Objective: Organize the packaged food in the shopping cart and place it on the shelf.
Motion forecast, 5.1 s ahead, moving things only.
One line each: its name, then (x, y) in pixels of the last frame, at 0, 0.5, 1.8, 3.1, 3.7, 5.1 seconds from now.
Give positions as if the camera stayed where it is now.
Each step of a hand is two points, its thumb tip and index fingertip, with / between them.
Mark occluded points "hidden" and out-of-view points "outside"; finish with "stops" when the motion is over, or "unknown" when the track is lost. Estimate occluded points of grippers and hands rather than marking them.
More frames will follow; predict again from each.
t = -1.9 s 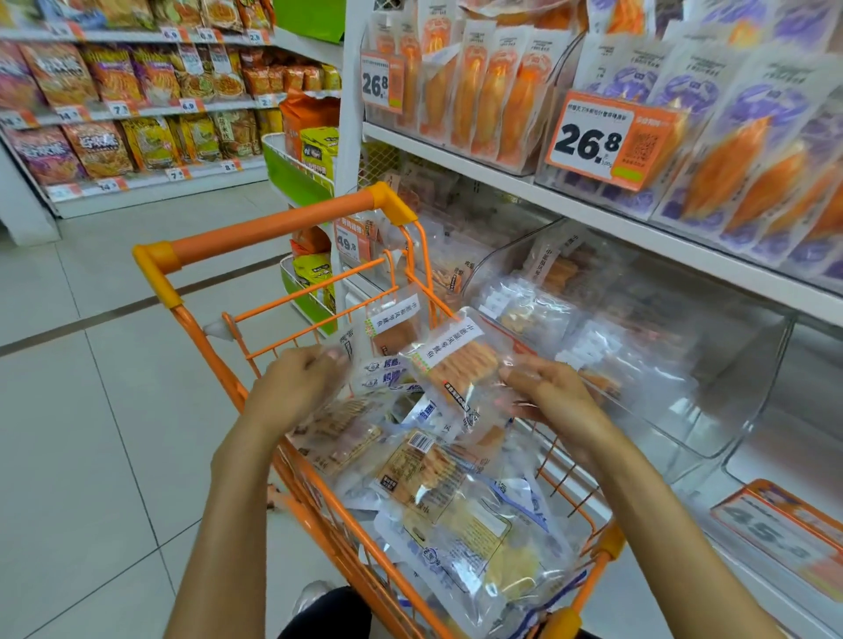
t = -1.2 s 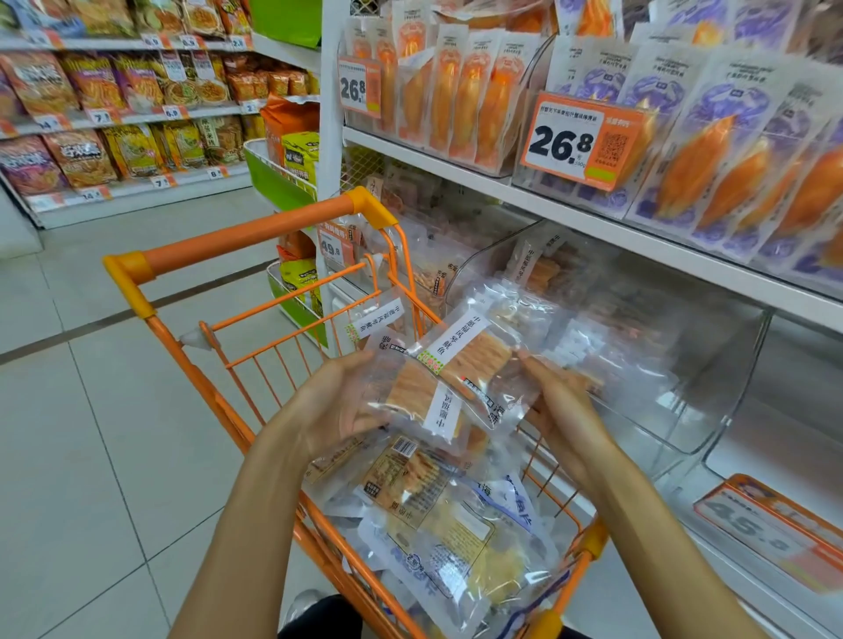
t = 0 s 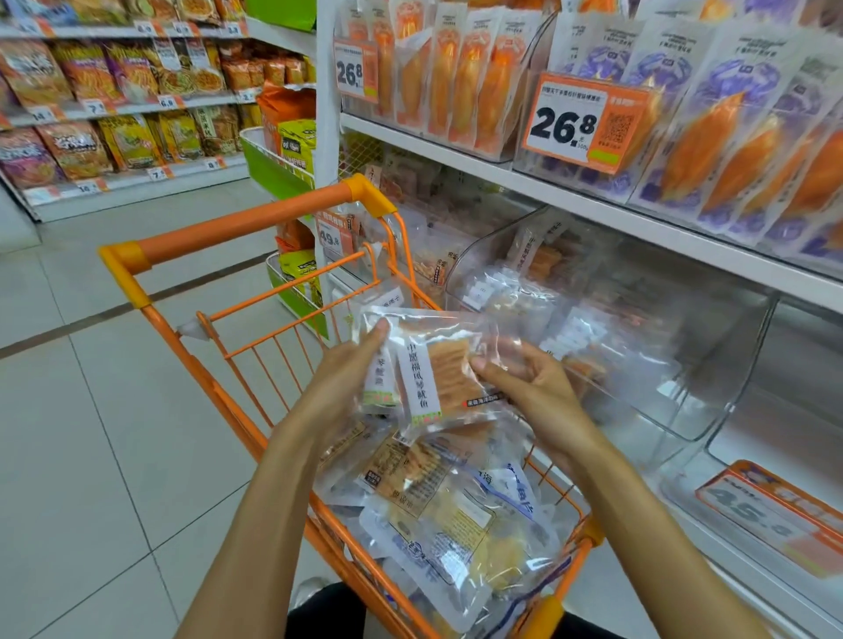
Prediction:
clear squid snack packet: (448, 373) (466, 342) (544, 261) stops
clear squid snack packet: (406, 474) (406, 474) (406, 474) (406, 474) (406, 474) (386, 444)
left hand: (389, 309)/(399, 345) (454, 344)/(452, 314) (524, 250)/(500, 241) (472, 287)/(476, 251) (378, 403)/(372, 368) (319, 460)/(317, 437)
right hand: (471, 364)/(480, 338) (497, 335)/(539, 297) (567, 286)/(575, 277) (569, 300)/(568, 290) (439, 421)/(441, 388) (402, 452)/(405, 457)

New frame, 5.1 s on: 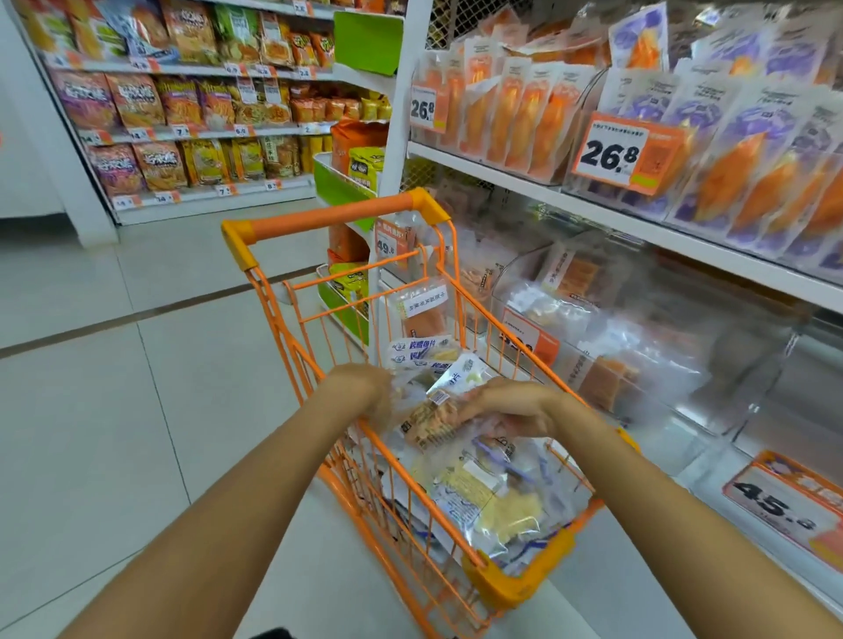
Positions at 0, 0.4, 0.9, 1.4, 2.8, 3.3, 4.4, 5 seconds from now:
clear squid snack packet: (432, 420) (470, 383) (504, 375) (508, 337) (469, 381) (388, 303) (461, 404) hidden
clear squid snack packet: hidden (394, 367) (442, 406) (427, 388) (421, 384) hidden hidden hidden
clear squid snack packet: (424, 314) (424, 314) (424, 314) (424, 314) (424, 314) hidden (542, 389) (468, 415)
left hand: (375, 425)/(374, 406) (386, 346)/(385, 337) (435, 357)/(433, 362) (424, 351)/(424, 354) (453, 335)/(433, 348) (383, 316)/(368, 287) (445, 400)/(436, 397) (468, 401)/(455, 387)
right hand: (449, 423)/(452, 427) (481, 373)/(476, 360) (524, 348)/(516, 350) (532, 346)/(525, 328) (473, 386)/(483, 361) (455, 300)/(459, 286) (536, 345)/(527, 337) (443, 379)/(441, 356)

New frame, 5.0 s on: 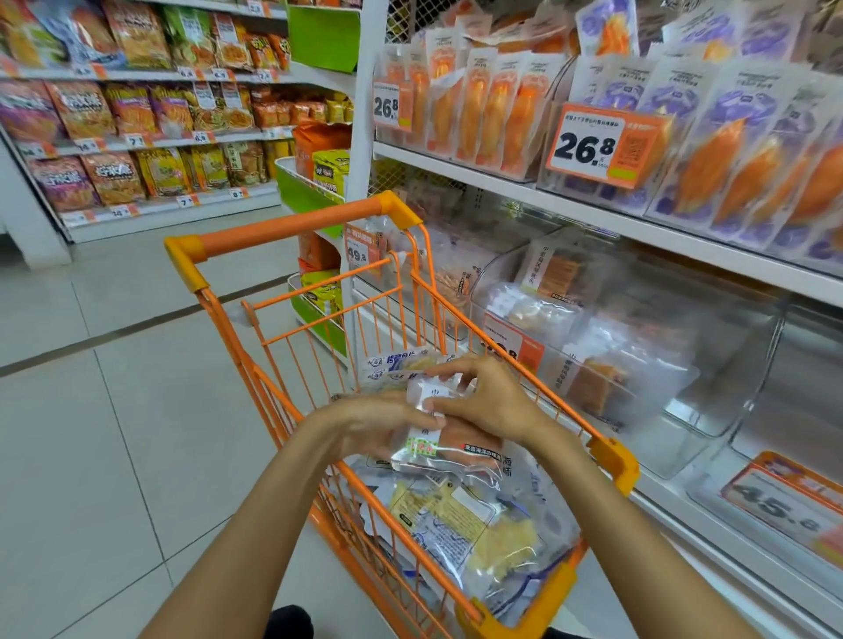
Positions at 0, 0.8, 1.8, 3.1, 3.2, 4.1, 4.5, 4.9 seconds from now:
clear squid snack packet: (454, 432) (536, 298) (555, 281) (539, 284) stops
left hand: (454, 420)/(439, 402) (515, 289)/(507, 252) (535, 269)/(517, 229) (522, 249)/(516, 234) (522, 248)/(517, 236) (513, 262)/(506, 232) (419, 387)/(423, 364) (376, 435)/(398, 416)
right hand: (425, 397)/(422, 371) (551, 306)/(561, 292) (561, 294)/(595, 295) (582, 290)/(583, 290) (586, 283)/(585, 281) (585, 299)/(617, 275) (510, 391)/(501, 390) (466, 449)/(480, 415)

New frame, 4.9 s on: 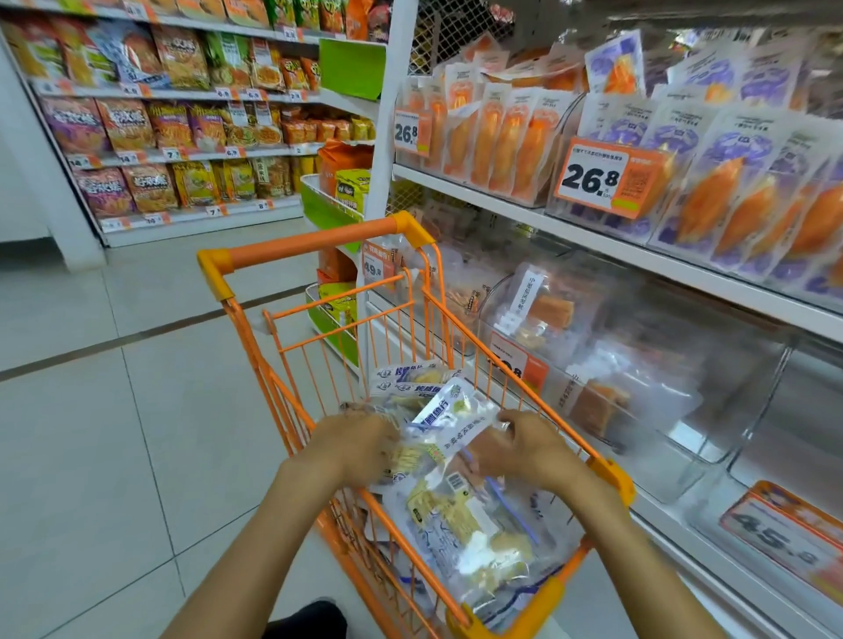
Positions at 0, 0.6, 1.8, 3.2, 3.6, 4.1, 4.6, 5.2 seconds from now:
clear squid snack packet: (485, 448) (503, 394) (485, 439) (540, 311) (547, 295) (542, 308) stops
clear squid snack packet: (369, 424) (372, 421) (420, 444) hidden hidden hidden hidden hidden
left hand: (381, 443)/(404, 426) (386, 434)/(366, 401) (450, 369)/(424, 413) (519, 301)/(509, 279) (521, 286)/(515, 267) (517, 287)/(502, 275) (518, 290)/(518, 253) (456, 355)/(467, 333)
right hand: (467, 461)/(483, 430) (520, 382)/(508, 359) (475, 385)/(473, 392) (555, 321)/(562, 304) (557, 309)/(576, 295) (568, 311)/(595, 289) (565, 322)/(590, 292) (544, 396)/(542, 381)

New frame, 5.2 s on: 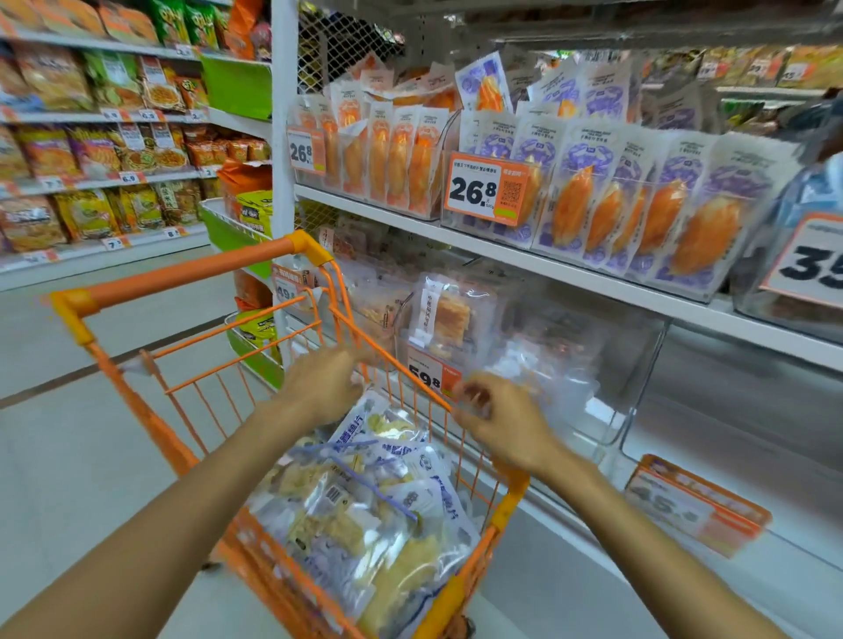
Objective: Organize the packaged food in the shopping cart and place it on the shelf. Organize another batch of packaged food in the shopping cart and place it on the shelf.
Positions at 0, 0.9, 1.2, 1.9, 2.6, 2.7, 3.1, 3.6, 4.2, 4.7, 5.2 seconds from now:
orange shopping cart: (310, 455) (486, 608) stops
white and purple fish fillet packet: (373, 424) (373, 424) (373, 424) (557, 554) (564, 516) (577, 506) (577, 489) (598, 455) (470, 417) (453, 410) hidden
white and purple fish fillet packet: hidden hidden hidden hidden hidden hidden hidden hidden (491, 541) (526, 552) (561, 509)
left hand: (363, 377)/(375, 352) (477, 570)/(483, 527) outside/(554, 605) (557, 492)/(569, 488) (534, 450)/(563, 497) (550, 450)/(571, 507) (592, 492)/(576, 482) (616, 456)/(583, 448) (480, 420)/(481, 417) (462, 408)/(461, 414) (562, 490)/(554, 473)
right hand: (452, 407)/(450, 391) outside/(579, 605) outside (617, 557)/(598, 529) (615, 503)/(615, 496) (640, 496)/(643, 492) (657, 499)/(650, 487) (687, 492)/(684, 479) (534, 566)/(527, 538) (541, 525)/(545, 527) (587, 451)/(584, 448)

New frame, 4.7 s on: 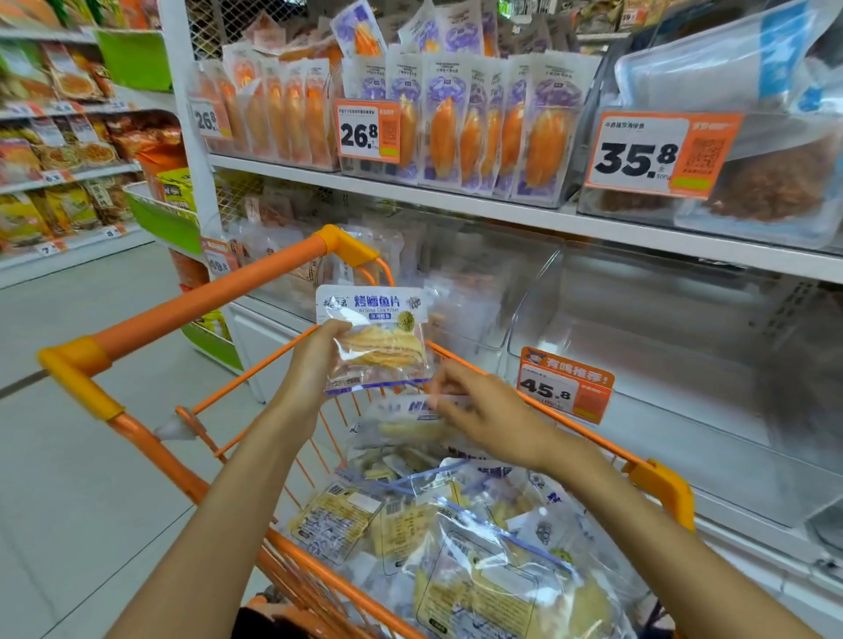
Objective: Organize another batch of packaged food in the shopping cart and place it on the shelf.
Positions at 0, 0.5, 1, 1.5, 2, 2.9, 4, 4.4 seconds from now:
white and purple fish fillet packet: (415, 424) (439, 385) (369, 348) (363, 337) (435, 411) (598, 258) (609, 286) (607, 281)
white and purple fish fillet packet: hidden hidden (396, 436) (470, 410) (484, 473) (600, 314) stops
left hand: (354, 317)/(360, 326) (433, 366)/(435, 359) (353, 332)/(354, 326) (348, 312)/(335, 321) (457, 381)/(462, 389) (570, 306)/(566, 304) (599, 293)/(593, 293) (576, 329)/(564, 315)
right hand: (424, 400)/(429, 402) (456, 335)/(454, 334) (421, 425)/(421, 414) (492, 361)/(486, 378) (449, 428)/(462, 397) (627, 323)/(616, 322) (630, 311)/(655, 306) (603, 338)/(642, 326)

